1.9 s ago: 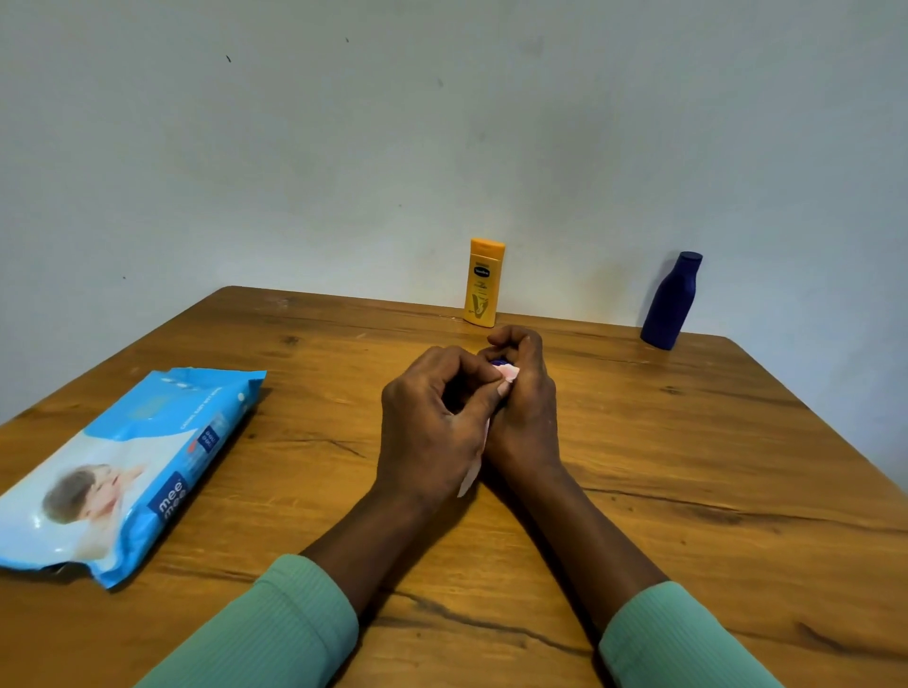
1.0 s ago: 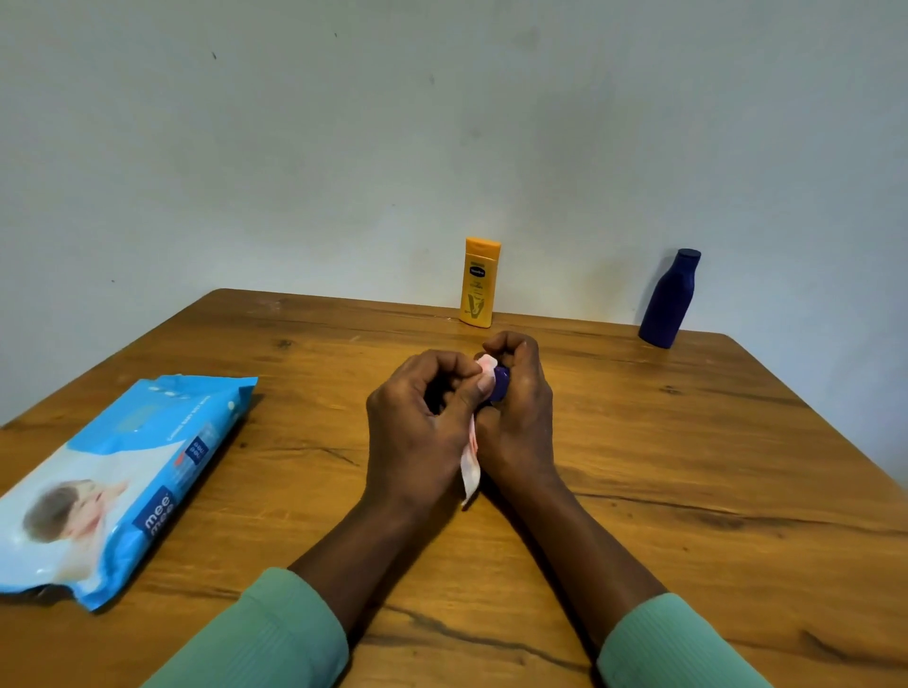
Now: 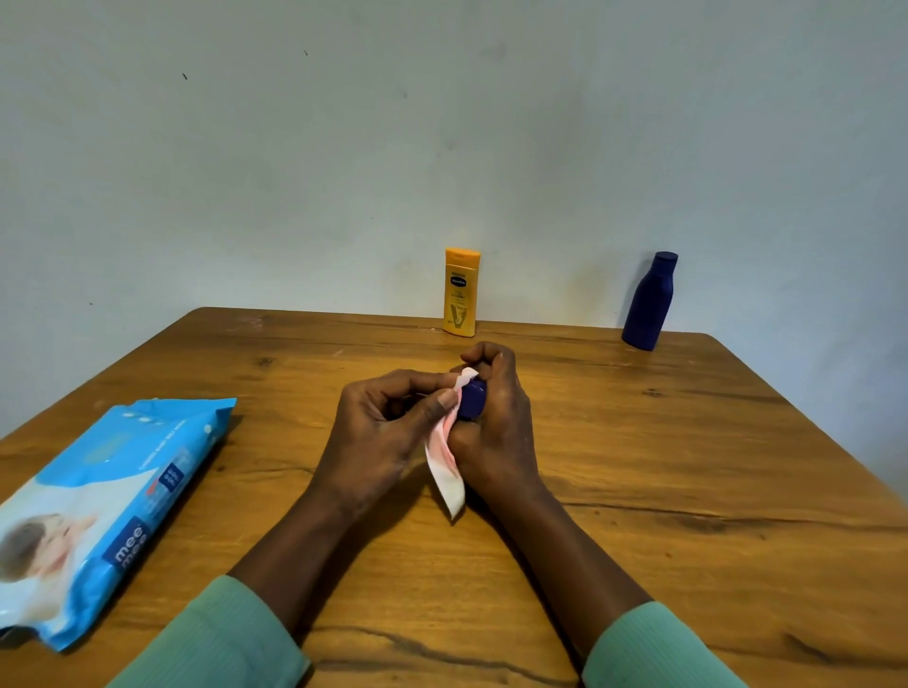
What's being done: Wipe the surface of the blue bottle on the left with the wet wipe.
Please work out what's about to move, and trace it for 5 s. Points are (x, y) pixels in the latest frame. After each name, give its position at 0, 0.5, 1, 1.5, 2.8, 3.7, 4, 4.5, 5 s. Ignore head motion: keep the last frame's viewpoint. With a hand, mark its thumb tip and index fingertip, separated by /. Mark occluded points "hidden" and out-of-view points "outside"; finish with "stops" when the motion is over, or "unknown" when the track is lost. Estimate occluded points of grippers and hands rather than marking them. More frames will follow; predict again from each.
dark blue Nivea lotion bottle: (472, 401) (489, 412) (513, 434) (496, 429) (464, 423) (460, 438) (470, 441) (472, 447) (479, 441)
pink and white wet wipe: (444, 445) (417, 450) (428, 453) (429, 439) (432, 411) (419, 423) (421, 424) (421, 433) (432, 436)
left hand: (445, 400)/(452, 379) (434, 392)/(439, 378) (432, 395)/(429, 385) (427, 396)/(424, 383) (424, 372)/(418, 349) (411, 377)/(413, 361) (417, 377)/(420, 362) (425, 384)/(430, 365) (438, 388)/(443, 369)
right hand: (432, 410)/(463, 358) (439, 418)/(448, 381) (432, 409)/(453, 375) (431, 404)/(445, 364) (461, 363)/(454, 357) (436, 382)/(422, 395) (442, 378)/(428, 401) (449, 382)/(432, 399) (450, 384)/(432, 391)

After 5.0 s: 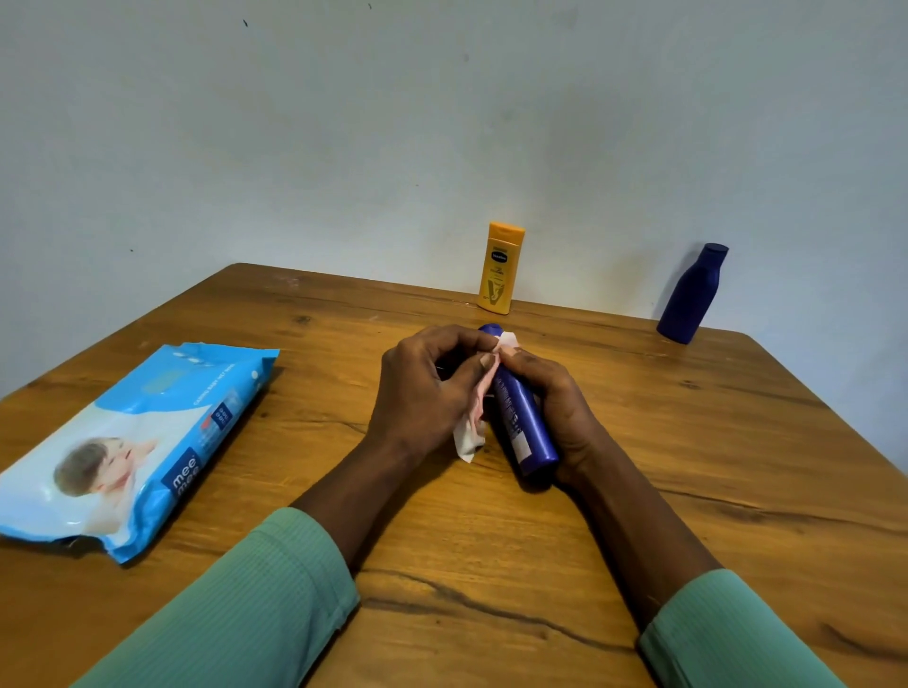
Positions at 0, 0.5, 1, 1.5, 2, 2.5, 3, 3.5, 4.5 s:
dark blue Nivea lotion bottle: (521, 411) (528, 389) (542, 390) (576, 377) (569, 379) (568, 377) (548, 374) (549, 369) (546, 387)
pink and white wet wipe: (475, 401) (501, 469) (491, 469) (569, 473) (554, 437) (553, 430) (521, 415) (549, 454) (563, 429)
left hand: (485, 355)/(491, 337) (532, 420)/(544, 401) (527, 428)/(532, 418) (556, 418)/(550, 398) (536, 391)/(530, 370) (541, 401)/(533, 380) (528, 375)/(519, 371) (555, 428)/(547, 396) (549, 418)/(532, 397)
right hand: (497, 352)/(475, 359) (533, 346)/(495, 367) (561, 332)/(536, 343) (610, 351)/(560, 363) (600, 351)/(558, 371) (596, 348)/(551, 369) (549, 331)/(534, 352) (550, 340)/(522, 350) (576, 341)/(549, 355)

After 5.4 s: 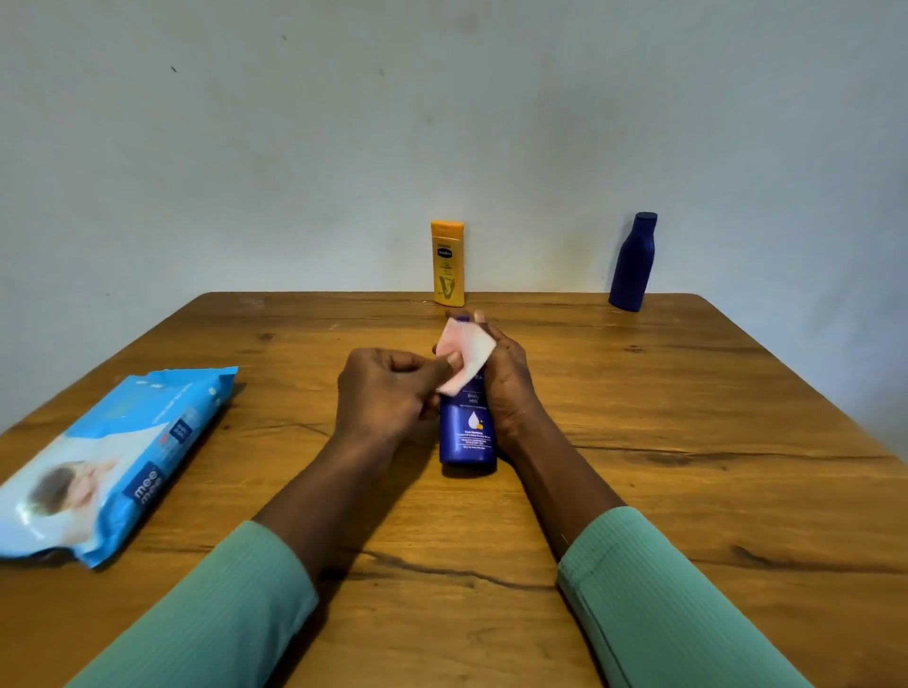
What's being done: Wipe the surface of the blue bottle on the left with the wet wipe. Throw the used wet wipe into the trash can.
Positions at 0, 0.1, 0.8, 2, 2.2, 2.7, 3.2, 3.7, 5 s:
dark blue Nivea lotion bottle: (465, 403) (462, 404) (515, 356) (441, 343) (386, 286) (306, 263) (307, 262) (306, 275) (306, 275)
pink and white wet wipe: (463, 350) (456, 324) (509, 406) (331, 351) (324, 344) (316, 350) (317, 348) (314, 313) outside
left hand: (460, 354)/(453, 375) (459, 334)/(450, 354) (506, 410)/(485, 364) (304, 341)/(303, 359) (298, 333)/(296, 353) (295, 346)/(294, 363) (291, 354)/(294, 370) (288, 323)/(297, 331) outside
right hand: (466, 322)/(448, 331) (460, 328)/(449, 332) (532, 337)/(504, 355) (451, 311)/(477, 284) (383, 261)/(399, 222) (294, 248)/(303, 213) (297, 246)/(307, 210) (320, 229)/(348, 193) outside/(16, 518)

